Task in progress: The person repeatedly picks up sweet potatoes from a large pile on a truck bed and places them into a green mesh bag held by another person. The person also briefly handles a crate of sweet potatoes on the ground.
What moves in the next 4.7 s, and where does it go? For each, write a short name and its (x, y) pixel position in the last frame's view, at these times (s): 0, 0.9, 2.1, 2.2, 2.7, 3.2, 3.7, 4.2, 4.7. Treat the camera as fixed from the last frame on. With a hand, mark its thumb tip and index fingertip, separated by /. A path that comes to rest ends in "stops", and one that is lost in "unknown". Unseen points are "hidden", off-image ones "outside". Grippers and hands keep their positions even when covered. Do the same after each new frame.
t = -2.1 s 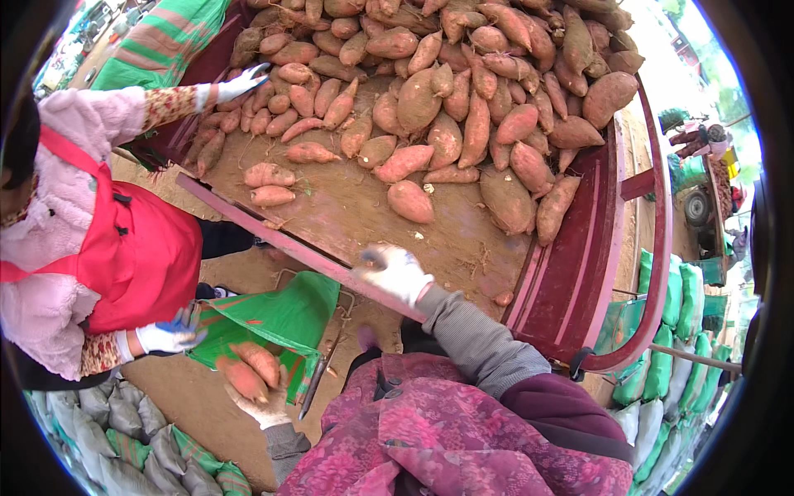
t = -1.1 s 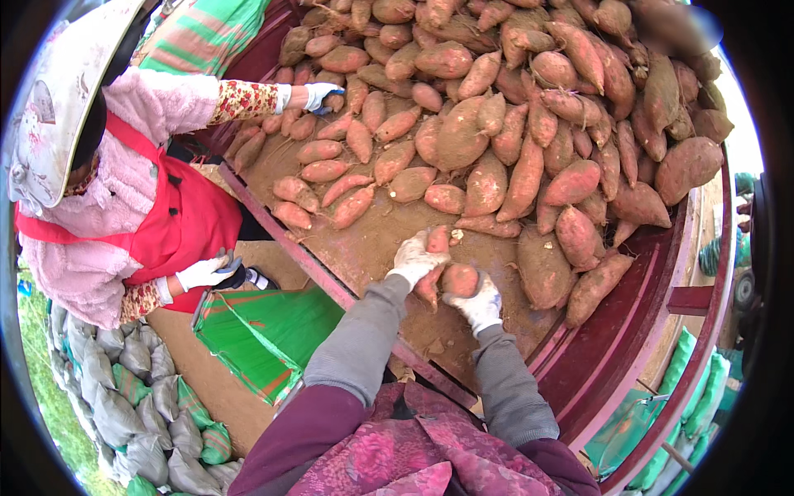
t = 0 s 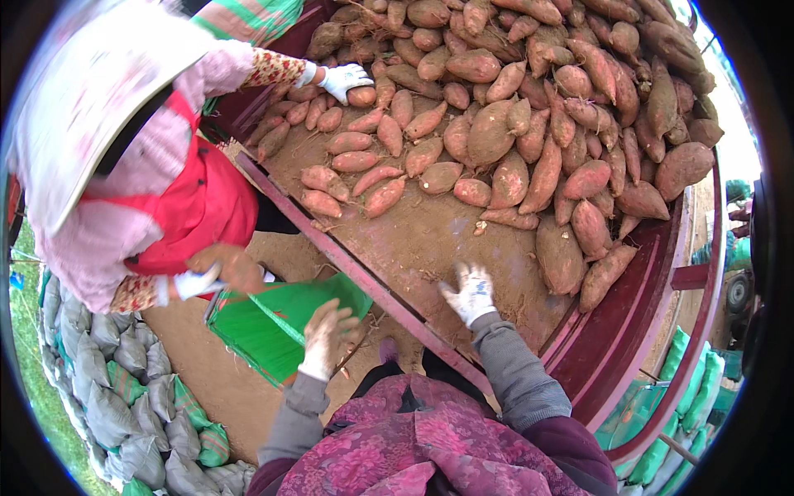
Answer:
slender pink sweet potato: (377, 179) (388, 175) (395, 243) (385, 229) hidden hidden hidden (268, 398) (376, 402)
pink oval sweet potato: (390, 134) (390, 134) (390, 134) (390, 134) (390, 126) (443, 123) (396, 146) (244, 360) hidden
pointed orange sweet potato: (426, 122) (426, 122) (426, 122) (426, 122) (426, 122) (426, 135) (426, 150) (264, 333) hidden
sweet potato with trailing roots: (355, 161) (355, 161) (467, 246) (484, 248) (495, 242) (494, 244) (493, 244) (489, 275) (470, 366)
left hand: (330, 313)/(334, 301) (379, 185)/(376, 170) (386, 217)/(390, 215) (378, 208)/(379, 206) (405, 141)/(378, 143) (448, 133)/(435, 122) (381, 165)/(392, 157) (238, 363)/(246, 349) (309, 311)/(331, 305)
right hand: (441, 289)/(457, 263) (476, 281)/(492, 254) (496, 232)/(483, 231) (501, 236)/(499, 239) (479, 252)/(504, 243) (479, 254)/(502, 245) (477, 252)/(500, 243) (487, 255)/(493, 251) (495, 379)/(478, 365)

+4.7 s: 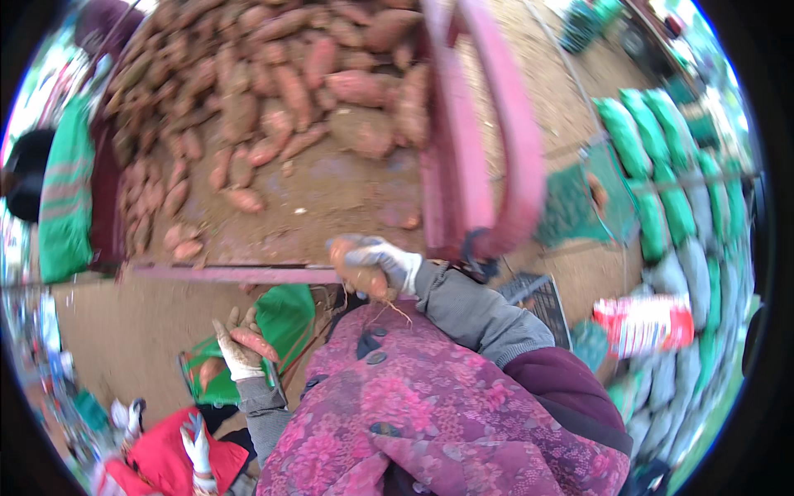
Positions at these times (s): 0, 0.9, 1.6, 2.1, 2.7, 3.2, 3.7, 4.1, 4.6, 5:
slender pink sweet potato: (254, 342) (387, 277) (608, 199) hidden hidden hidden hidden hidden hidden hidden
spindle-shaped sweet potato: (244, 200) (244, 200) (244, 200) (244, 200) (244, 200) (244, 200) (244, 200) (244, 200) (244, 200) (270, 191)
long narrow sweet potato: (304, 140) (304, 140) (304, 140) (304, 140) (324, 138) (278, 199) (219, 383) (239, 298) hidden hidden
plump red sweet potato: (360, 87) (360, 87) (360, 87) (360, 87) (360, 87) (365, 106) (355, 153) (331, 184) (307, 193) (319, 193)
left hand: (213, 323)/(237, 310) (351, 239)/(394, 273) (411, 270)/(422, 275) (310, 192)/(294, 182) (338, 160)/(314, 149) (278, 216)/(297, 206) (225, 392)/(231, 375) (252, 310)/(255, 297) (263, 200)/(242, 211) (282, 198)/(274, 194)
right hand: (355, 258)/(340, 260) (504, 301)/(493, 300) (596, 222)/(586, 228) (415, 325)/(412, 316) (360, 125)/(371, 95) (369, 130)/(383, 87) (358, 182)/(376, 136) (325, 206)/(349, 171) (313, 215)/(312, 177) (364, 213)/(387, 187)

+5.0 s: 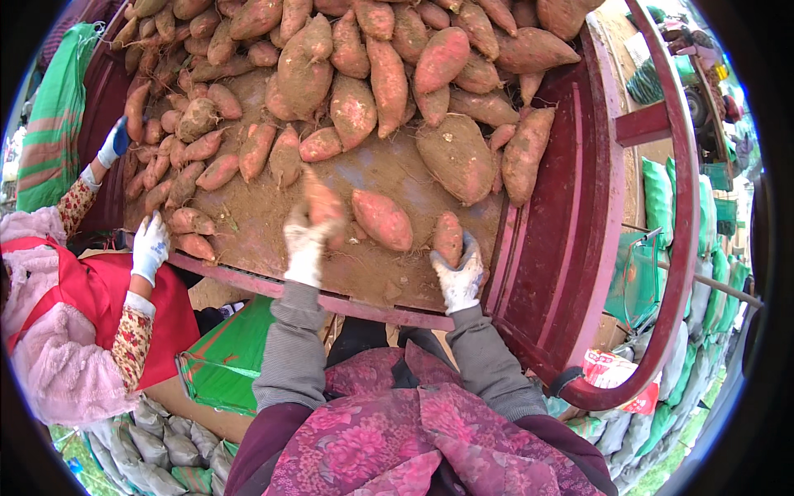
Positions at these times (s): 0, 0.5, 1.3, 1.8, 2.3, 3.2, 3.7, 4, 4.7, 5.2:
spindle-shaped sweet potato: (323, 205) (427, 190) (229, 396) hidden hidden hidden hidden hidden hidden hidden
plump red sweet potato: (382, 219) (388, 187) (255, 391) hidden hidden hidden hidden hidden hidden hidden
dusty orange sweet potato: (256, 150) (256, 150) (256, 150) (256, 150) (260, 156) (239, 399) hidden hidden hidden hidden
muddy oval sweet potato: (285, 157) (285, 157) (285, 157) (285, 157) (292, 157) (253, 393) hidden hidden hidden hidden
rough pink sweet potato: (191, 222) (191, 222) (191, 222) (191, 222) (191, 222) (191, 222) (201, 230) (207, 235) (228, 252) hidden
short pink sweet potato: (195, 246) (195, 246) (195, 246) (195, 246) (195, 246) (195, 246) (197, 214) (262, 187) (240, 280) hidden
smooth pink sweet potato: (218, 171) (218, 171) (218, 171) (218, 171) (218, 171) (218, 171) (218, 171) (227, 144) (268, 201) (268, 201)
left hand: (337, 216)/(322, 202) (430, 210)/(401, 190) (251, 391)/(246, 386) (290, 162)/(266, 139) (310, 176)/(277, 162) (235, 392)/(232, 383) (220, 210)/(186, 228) (290, 205)/(244, 195) (231, 284)/(224, 250) (234, 363)/(235, 355)
right hand: (428, 255)/(459, 230) (438, 252)/(474, 228) (440, 226)/(464, 199) (443, 235)/(461, 214) (442, 233)/(461, 212) (446, 222)/(465, 203) (454, 231)/(470, 212) (450, 234)/(467, 213) (443, 225)/(461, 207) (445, 225)/(462, 206)

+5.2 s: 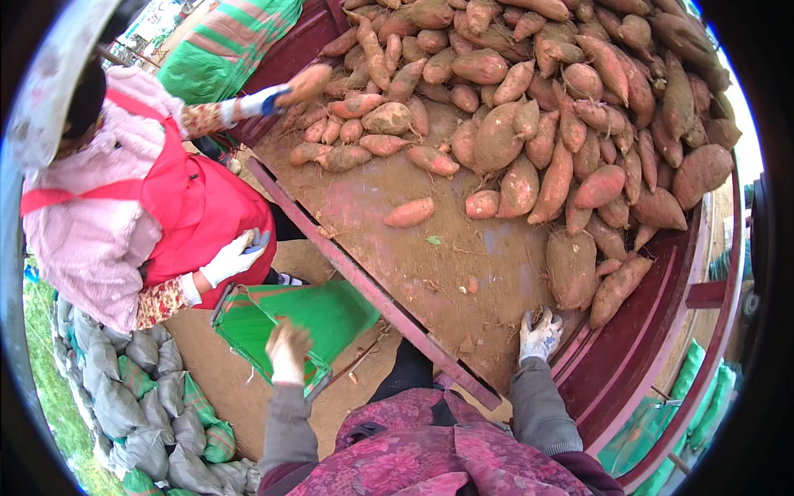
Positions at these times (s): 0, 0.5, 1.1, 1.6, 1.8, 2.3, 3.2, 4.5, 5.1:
dirt-covered sweet potato: (345, 157) (352, 160) (444, 190) (361, 229) (276, 331) hidden hidden hidden hidden
mottled red sweet potato: (432, 160) (432, 160) (446, 164) (383, 216) (296, 325) hidden hidden hidden hidden
left hand: (286, 325)/(289, 320) (343, 177)/(333, 154) (423, 207)/(437, 182) (365, 269)/(360, 221) (289, 355)/(278, 322) (361, 277)/(345, 253) (408, 148)/(411, 127) (355, 269)/(342, 245) (500, 167)/(471, 123)

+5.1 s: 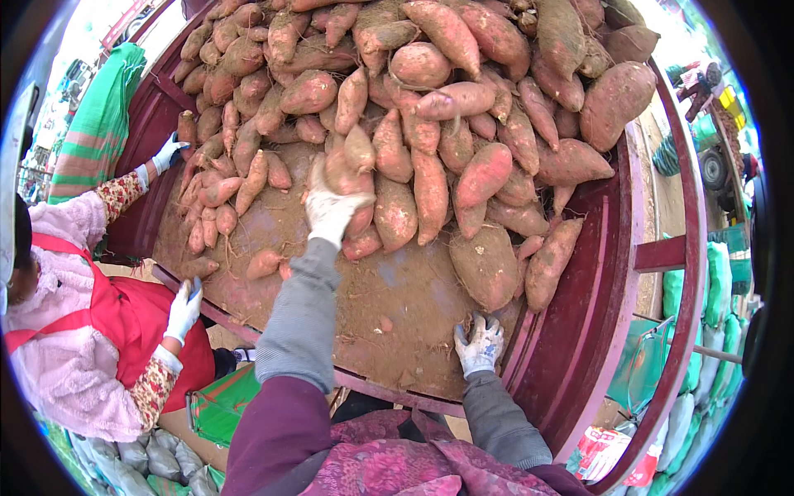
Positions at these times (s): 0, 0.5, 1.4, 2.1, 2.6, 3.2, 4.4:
very large muddy sweet potato: (349, 180) (246, 398) hidden hidden hidden hidden hidden
large speckled sweet potato: (395, 212) (395, 212) (399, 210) (253, 416) hidden hidden hidden
long orange sweet potato: (429, 193) (429, 193) (429, 193) (429, 193) (429, 193) (411, 226) (242, 450)
pale pink sweet potato: hidden hidden hidden (369, 259) (369, 259) (369, 259) (262, 463)
left hand: (366, 195)/(321, 160) (231, 407)/(233, 384) (419, 234)/(374, 188) (238, 434)/(247, 413) (250, 394)/(235, 382) (424, 256)/(390, 211) (226, 450)/(238, 429)

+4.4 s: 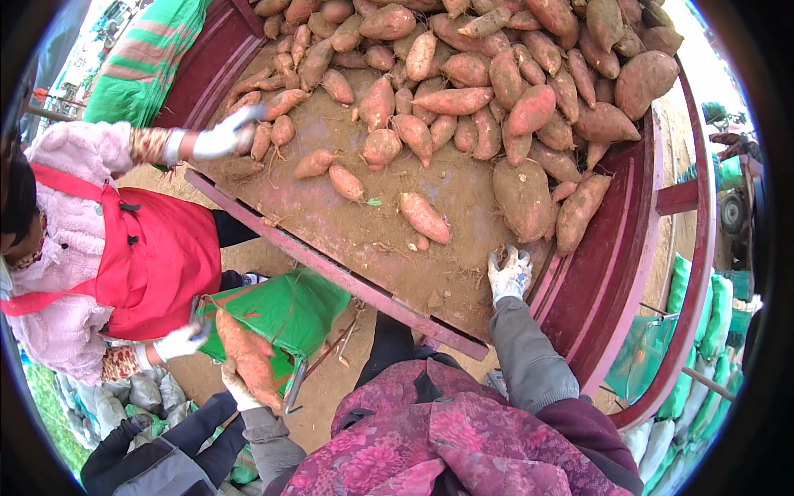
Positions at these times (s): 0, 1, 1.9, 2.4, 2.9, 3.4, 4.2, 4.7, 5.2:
round sweet potato: (381, 146) (393, 132) (252, 352) hidden hidden hidden hidden hidden hidden
teardrop-shaped sweet potato: (413, 136) (412, 150) (280, 353) hidden hidden hidden hidden hidden hidden
thin brown sweet potato: hidden hidden hidden hidden hidden (451, 129) (451, 129) (443, 143) (459, 324)
left hand: (226, 358)/(243, 340) (397, 147)/(412, 129) (232, 347)/(231, 344) (421, 139)/(401, 96) (453, 137)/(422, 105) (391, 169)/(395, 171) (464, 282)/(469, 242) (443, 291)/(432, 251) (345, 350)/(340, 328)
right hand: (493, 256)/(509, 246) (489, 265)/(506, 255) (491, 258)/(507, 248) (492, 265)/(508, 256) (489, 267)/(506, 257) (488, 260)/(504, 252) (483, 170)/(493, 171) (429, 161)/(454, 137) (474, 313)/(461, 300)

